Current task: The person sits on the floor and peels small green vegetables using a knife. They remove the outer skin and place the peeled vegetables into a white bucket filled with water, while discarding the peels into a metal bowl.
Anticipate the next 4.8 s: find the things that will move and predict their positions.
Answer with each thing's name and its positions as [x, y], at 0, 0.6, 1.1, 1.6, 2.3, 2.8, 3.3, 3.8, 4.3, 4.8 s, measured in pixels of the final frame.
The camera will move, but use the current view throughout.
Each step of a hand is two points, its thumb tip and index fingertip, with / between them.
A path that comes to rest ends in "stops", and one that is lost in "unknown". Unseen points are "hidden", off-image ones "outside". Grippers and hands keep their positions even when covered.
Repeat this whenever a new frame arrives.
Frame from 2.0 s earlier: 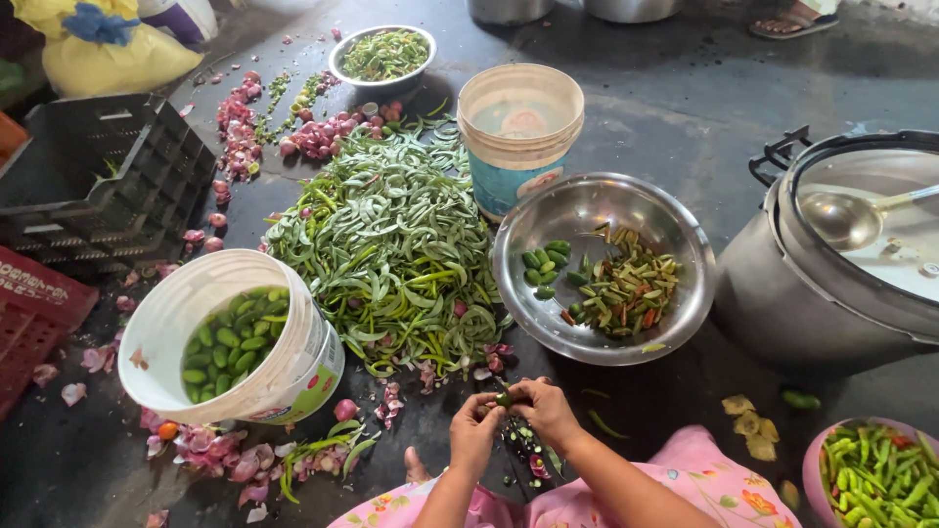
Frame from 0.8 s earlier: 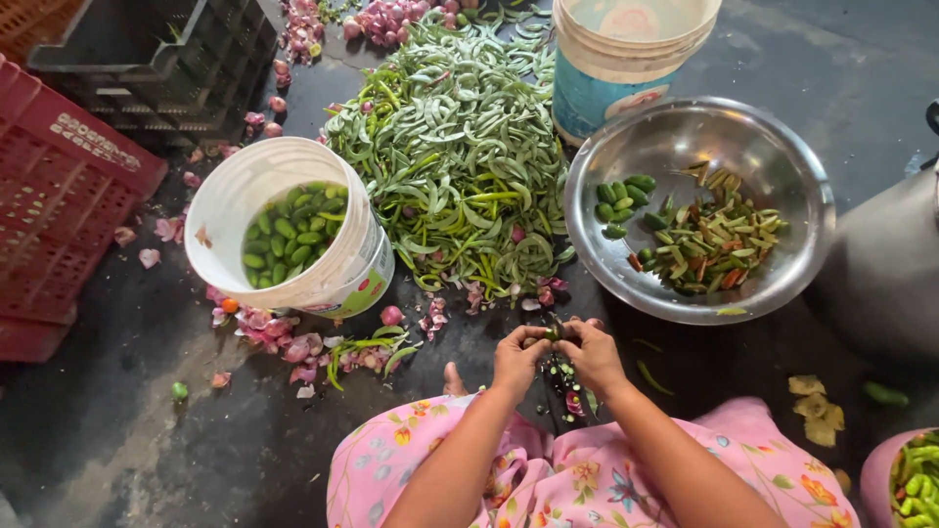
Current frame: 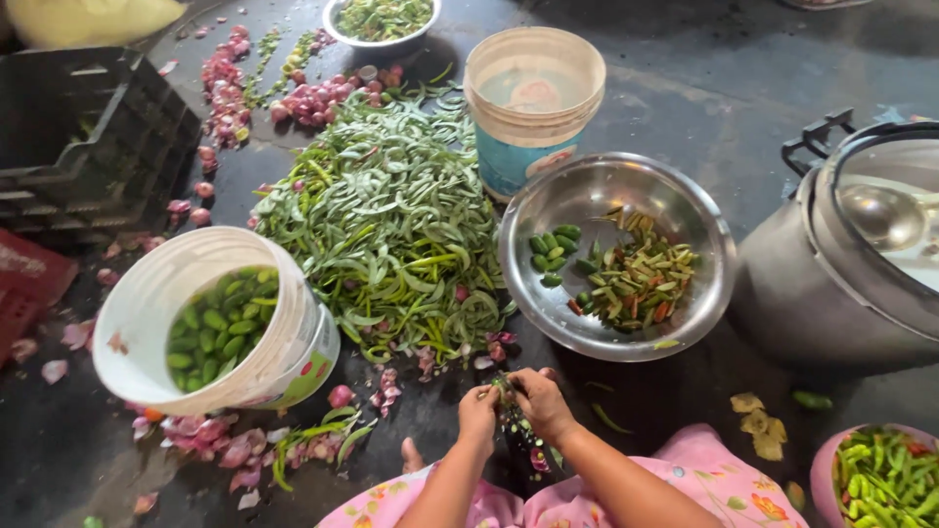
small green ivy gourd: [502, 386] [495, 383] [497, 383] [503, 386] [502, 385] [503, 383] [501, 380] [504, 386] [612, 314] hidden
left hand: [496, 388]/[499, 388] [493, 386]/[490, 382] [490, 378]/[491, 376] [493, 380]/[494, 377] [494, 393]/[491, 380] [495, 393]/[494, 384] [491, 385]/[492, 382] [496, 392]/[493, 390] [489, 419]/[497, 407] [492, 413]/[498, 400]
right hand: [512, 393]/[509, 383] [509, 398]/[504, 385] [512, 395]/[504, 383] [513, 395]/[508, 389] [512, 393]/[503, 382] [514, 389]/[505, 380] [504, 384]/[499, 380] [510, 390]/[504, 386] [585, 338]/[595, 310] [504, 424]/[508, 410]

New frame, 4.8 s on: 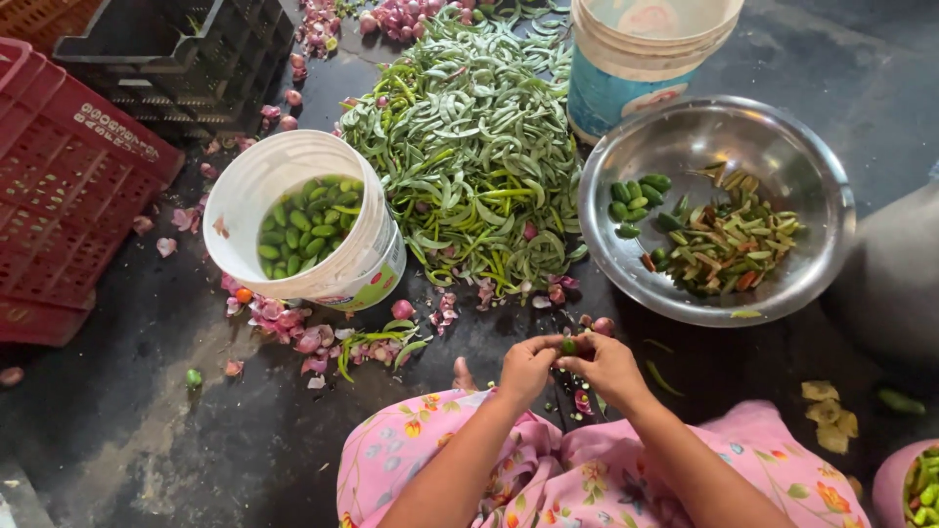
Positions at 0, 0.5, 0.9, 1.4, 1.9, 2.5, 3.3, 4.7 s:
small green ivy gourd: [568, 346] [565, 338] [565, 331] [562, 333] [560, 335] [552, 323] [567, 335] [678, 285]
left hand: [555, 350]/[562, 339] [561, 343]/[561, 333] [558, 338]/[558, 326] [554, 335]/[557, 335] [552, 329]/[554, 330] [541, 314]/[543, 312] [556, 339]/[558, 331] [538, 375]/[546, 363]
right hand: [566, 363]/[572, 350] [572, 345]/[573, 332] [573, 338]/[572, 328] [571, 338]/[570, 331] [568, 343]/[575, 334] [578, 331]/[577, 327] [574, 339]/[570, 331] [655, 306]/[680, 270]

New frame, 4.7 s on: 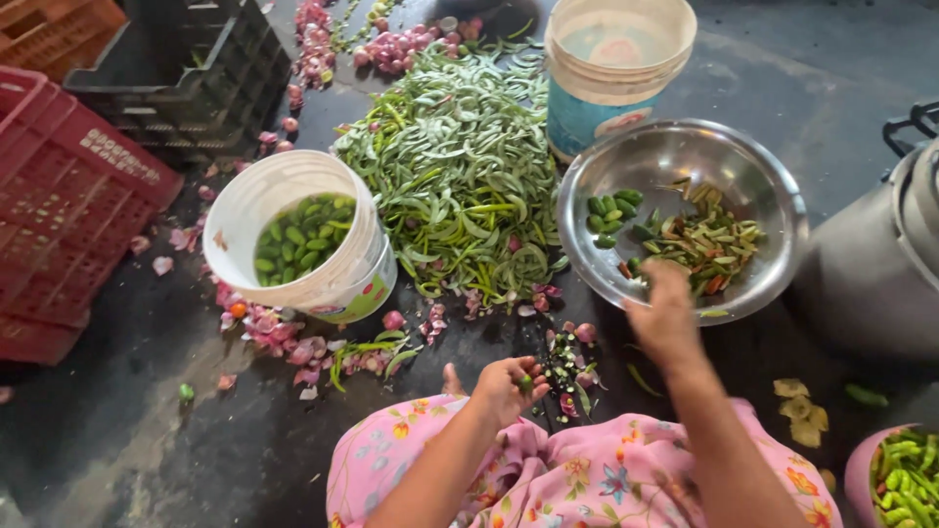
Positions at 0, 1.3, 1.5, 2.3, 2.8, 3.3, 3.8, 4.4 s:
small green ivy gourd: [525, 383] [536, 342] [530, 345] [539, 338] [534, 340] [535, 345] [547, 341] [543, 340]
left hand: [523, 375]/[531, 364] [536, 349]/[534, 339] [534, 348]/[528, 345] [540, 344]/[537, 327] [533, 346]/[531, 333] [529, 349]/[529, 332] [541, 350]/[539, 332] [537, 348]/[535, 333]
right hand: [627, 299]/[647, 264] [546, 346]/[544, 344] [542, 348]/[546, 346] [551, 348]/[548, 339] [546, 339]/[547, 336] [546, 357]/[549, 341] [552, 355]/[551, 341] [551, 348]/[547, 334]

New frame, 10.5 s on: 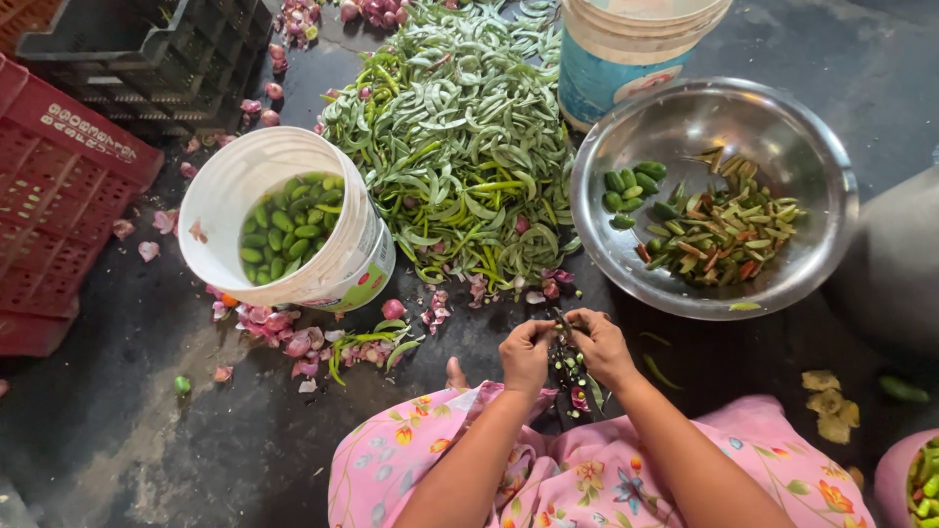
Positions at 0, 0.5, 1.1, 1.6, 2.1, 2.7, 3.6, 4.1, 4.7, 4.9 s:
small green ivy gourd: [560, 326] [561, 326] [565, 335] [680, 284] hidden hidden hidden hidden hidden hidden
handful of whole green ivy gourds: [631, 188] [631, 188] [631, 188] [631, 188] [631, 188] [629, 201] [683, 279] [539, 430] [547, 364] [540, 363]
left hand: [548, 331]/[549, 324] [550, 328]/[550, 324] [557, 339]/[552, 337] [636, 437]/[669, 415] [701, 341]/[733, 258] [526, 310]/[526, 300] [556, 304]/[572, 315] [546, 355]/[567, 355] [569, 355]/[569, 338] [565, 341]/[568, 333]
right hand: [569, 333]/[567, 322] [564, 330]/[561, 329] [565, 336]/[565, 333] [680, 297]/[673, 282] [662, 204]/[668, 178] [630, 242]/[627, 196] [689, 292]/[682, 269] [586, 396]/[579, 361] [584, 358]/[583, 337] [573, 350]/[579, 334]

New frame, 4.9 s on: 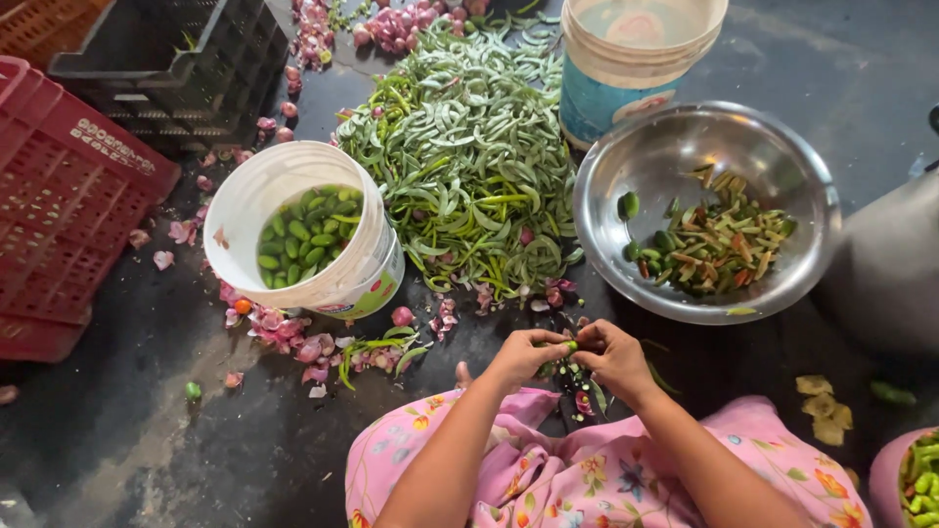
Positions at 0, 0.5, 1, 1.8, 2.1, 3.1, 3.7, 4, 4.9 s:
handful of whole green ivy gourds: [547, 361] [543, 339] [538, 334] [504, 331] [523, 343] [540, 338] [538, 328] [540, 343] [540, 341]
small green ivy gourd: [569, 346] [558, 337] [549, 333] [570, 400] [569, 397] [557, 338] [550, 329] [555, 331] [560, 335]
left hand: [566, 347]/[569, 340] [559, 342]/[558, 327] [548, 337]/[544, 327] [528, 334]/[520, 324] [543, 345]/[540, 338] [555, 346]/[553, 331] [547, 338]/[543, 327] [549, 337]/[551, 330] [552, 342]/[552, 328]
right hand: [575, 355]/[579, 340] [569, 345]/[567, 336] [561, 339]/[564, 338] [589, 379]/[589, 370] [572, 404]/[567, 397] [567, 345]/[568, 337] [562, 337]/[563, 335] stops

